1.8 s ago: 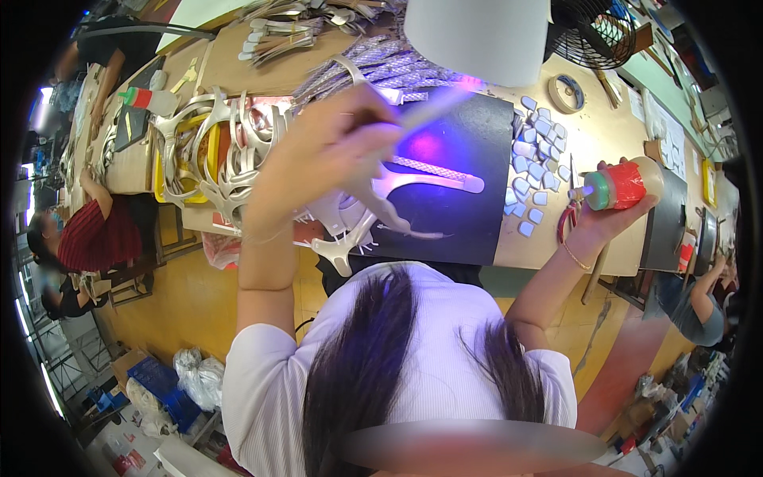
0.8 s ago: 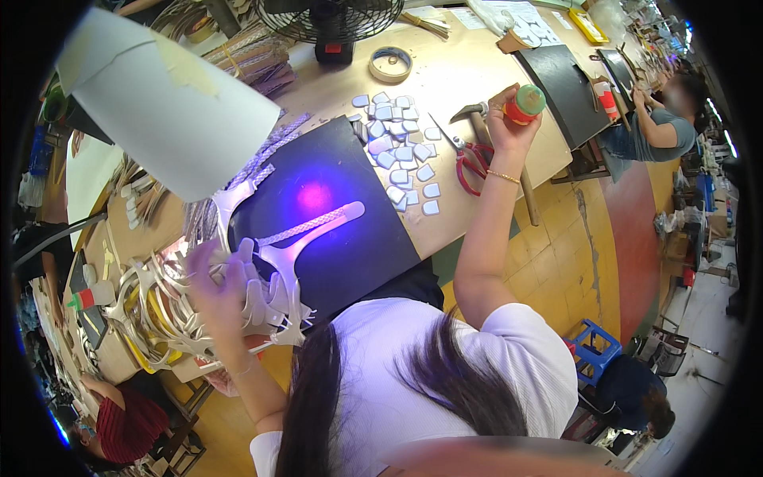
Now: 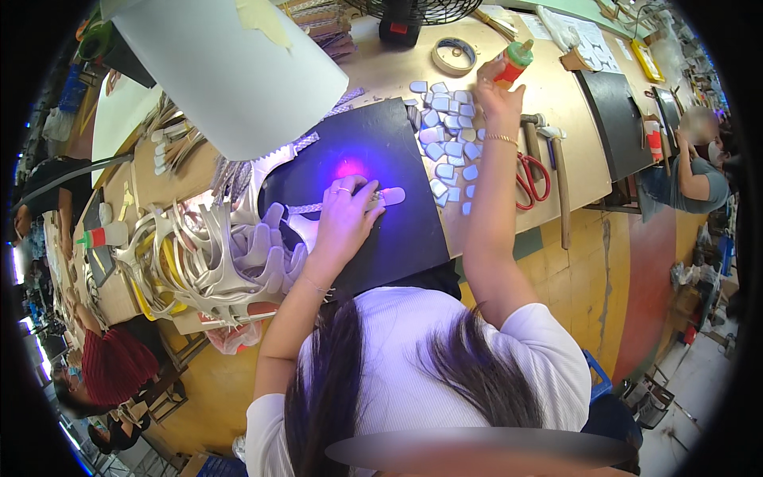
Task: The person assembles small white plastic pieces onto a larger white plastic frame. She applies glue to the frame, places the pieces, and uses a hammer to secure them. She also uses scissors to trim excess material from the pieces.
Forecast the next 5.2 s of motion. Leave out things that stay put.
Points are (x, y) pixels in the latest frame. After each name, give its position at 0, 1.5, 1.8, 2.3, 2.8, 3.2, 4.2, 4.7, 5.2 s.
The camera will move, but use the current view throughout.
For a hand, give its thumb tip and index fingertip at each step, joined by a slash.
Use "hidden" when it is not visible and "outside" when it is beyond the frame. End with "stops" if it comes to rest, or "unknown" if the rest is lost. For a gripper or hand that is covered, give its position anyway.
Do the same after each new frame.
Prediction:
left hand: (380, 210)/(374, 184) (389, 209)/(382, 191) (388, 208)/(382, 193) (389, 207)/(384, 198) stops
right hand: (527, 81)/(505, 59) (400, 197)/(396, 185) (399, 196)/(396, 185) (398, 195)/(395, 187) (398, 196)/(398, 188) (398, 196)/(401, 189) (399, 194)/(398, 188) (398, 198)/(394, 187) (398, 191)/(396, 182)

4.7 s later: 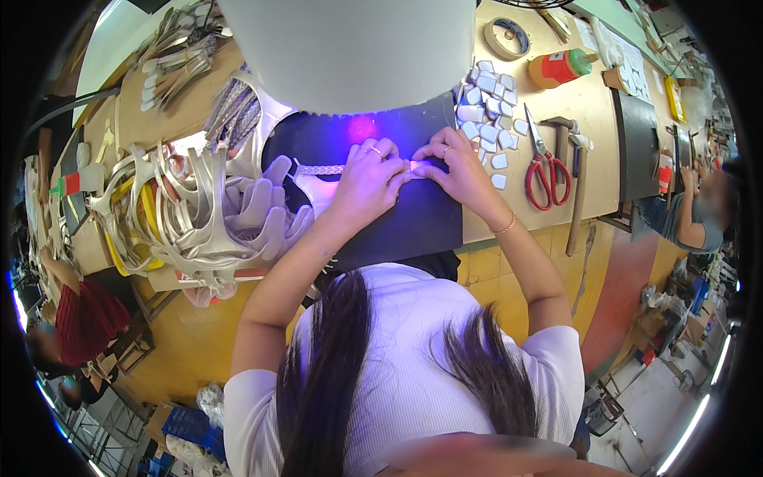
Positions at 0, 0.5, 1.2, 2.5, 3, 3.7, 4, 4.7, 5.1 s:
shiny-headed hammer with long wooden handle: (579, 191) (579, 191) (581, 188) (477, 206) (475, 211) (473, 213) (478, 216) (467, 229) (476, 229)
right hand: (418, 170)/(417, 158) (420, 162)/(420, 153) (577, 152)/(587, 155) (441, 173)/(444, 143) (437, 178)/(439, 151) (435, 177)/(439, 152) (443, 180)/(447, 151) (436, 193)/(440, 162) (440, 195)/(445, 162)

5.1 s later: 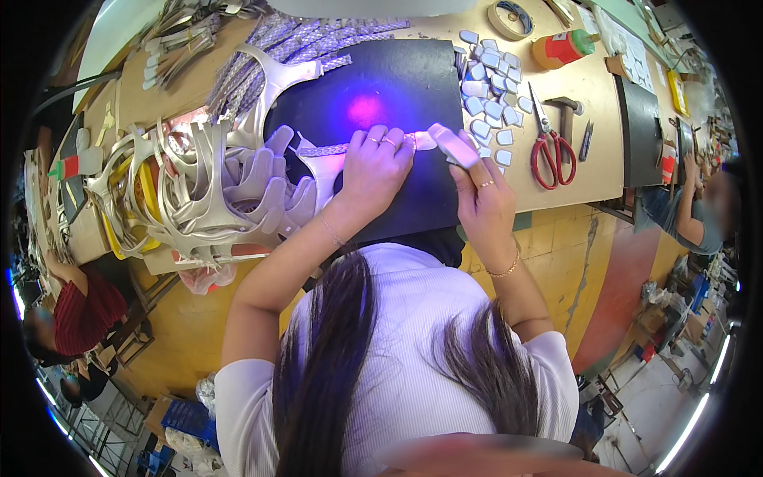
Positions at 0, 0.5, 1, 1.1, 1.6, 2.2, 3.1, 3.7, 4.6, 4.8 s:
white strap frame with braided strip: (325, 167) (326, 167) (325, 167) (325, 167) (323, 167) (318, 169) (317, 204) (330, 218) (338, 210) (339, 209)
shiny-headed hammer with long wooden handle: (484, 197) (478, 194) (474, 182) (486, 170) (479, 182) (490, 201) (478, 190) stops
red-handled scissors: (548, 140) (548, 140) (548, 140) (548, 140) (548, 140) (548, 140) (569, 150) (479, 242) (475, 251) (475, 252)
left hand: (407, 156)/(408, 144) (406, 157)/(407, 144) (406, 158)/(406, 144) (406, 157)/(406, 146) (407, 156)/(409, 143) (404, 144)/(400, 126) (408, 192)/(405, 181) (408, 236)/(399, 177) (407, 236)/(405, 174) (409, 234)/(408, 167)
right hand: (445, 168)/(451, 134) (442, 164)/(445, 130) (441, 144)/(444, 112) (446, 139)/(451, 108) (444, 149)/(447, 120) (458, 187)/(463, 158) (558, 166)/(579, 152) (492, 296)/(472, 258) (474, 298)/(479, 266) (470, 295)/(485, 268)

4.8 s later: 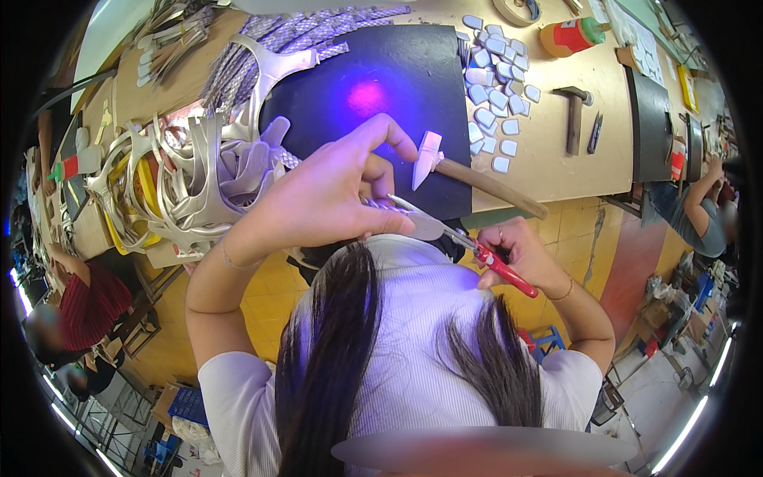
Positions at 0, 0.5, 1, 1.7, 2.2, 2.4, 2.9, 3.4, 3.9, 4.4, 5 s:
white strap frame with braided strip: (334, 205) (318, 209) (316, 194) (327, 194) (327, 192) (326, 192) (301, 182) (268, 177) (237, 205) (240, 206) (251, 203)
red-handled scissors: (477, 248) (488, 231) (482, 218) (510, 140) (515, 137) (517, 138) (508, 110) (398, 176) (274, 195) (261, 190) (268, 184)
left hand: (406, 231)/(406, 160) (398, 188)/(402, 168) (386, 184)/(390, 170) (393, 183)/(390, 167) (396, 186)/(391, 178) (396, 181)/(395, 175) (396, 137)/(391, 139) (316, 107)/(325, 105) (208, 98)/(219, 80) (199, 98)/(205, 80) (218, 97)/(209, 88)
right hand: (471, 292)/(487, 263) (494, 275)/(478, 249) (494, 259)/(472, 236) (423, 188)/(453, 153) (419, 177)/(456, 151) (417, 179)/(456, 153) (422, 140)/(443, 125) (401, 198)/(381, 194) (309, 199)/(308, 210) (298, 196)/(303, 203) (282, 211)/(313, 198)

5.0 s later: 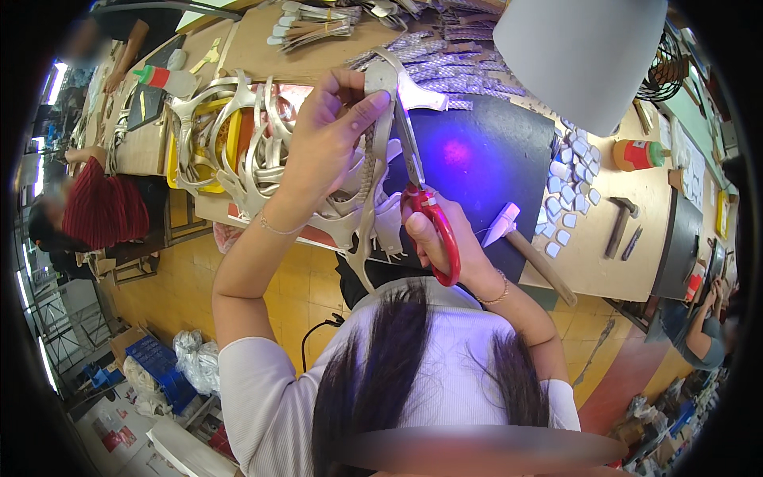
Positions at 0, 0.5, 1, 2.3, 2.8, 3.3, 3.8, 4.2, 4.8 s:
white strap frame with braided strip: (366, 199) (377, 184) (365, 188) (420, 240) (419, 244) (421, 244) (426, 240) (416, 237) (397, 203)
red-handled scissors: (418, 191) (426, 185) (611, 246) (530, 307) (526, 309) (524, 308) (529, 302) (610, 277) (636, 262)
left hand: (381, 97)/(371, 84) (381, 97)/(370, 85) (413, 126)/(395, 89) (481, 265)/(517, 199) (481, 265)/(516, 202) (476, 263)/(511, 202) (479, 261)/(510, 193) (477, 249)/(483, 238) (491, 194)/(489, 186)
right hand: (401, 218)/(407, 220) (404, 208)/(414, 213) (600, 246)/(606, 250) (527, 348)/(516, 319) (518, 353)/(517, 321) (501, 350)/(525, 325) (505, 345)/(527, 318) (595, 266)/(602, 272) (629, 261)/(639, 268)

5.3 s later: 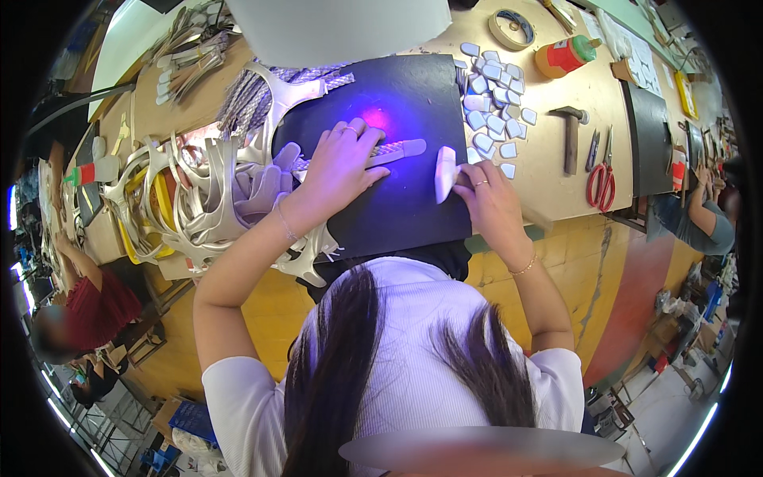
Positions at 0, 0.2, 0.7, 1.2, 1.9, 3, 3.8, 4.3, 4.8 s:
white strap frame with braided strip: (312, 181) (311, 179) (316, 179) (318, 180) (322, 196) (361, 167) stops
shiny-headed hammer with long wooden handle: (491, 197) (496, 196) (468, 187) (463, 202) (521, 191) (523, 230) (501, 250) (514, 240) (505, 236)
left hand: (383, 167)/(381, 134) (387, 162)/(385, 141) (386, 170)/(388, 154) (384, 174)/(389, 152) (385, 188)/(382, 170) (408, 214)/(431, 189) (423, 216)/(444, 191) stops
right hand: (456, 187)/(462, 167) (461, 175)/(466, 159) (425, 155)/(423, 124) (431, 173)/(431, 142) (505, 168)/(500, 154) (498, 199)/(500, 183) (473, 221)/(477, 189) (479, 209)/(487, 178) (475, 207)/(480, 175)

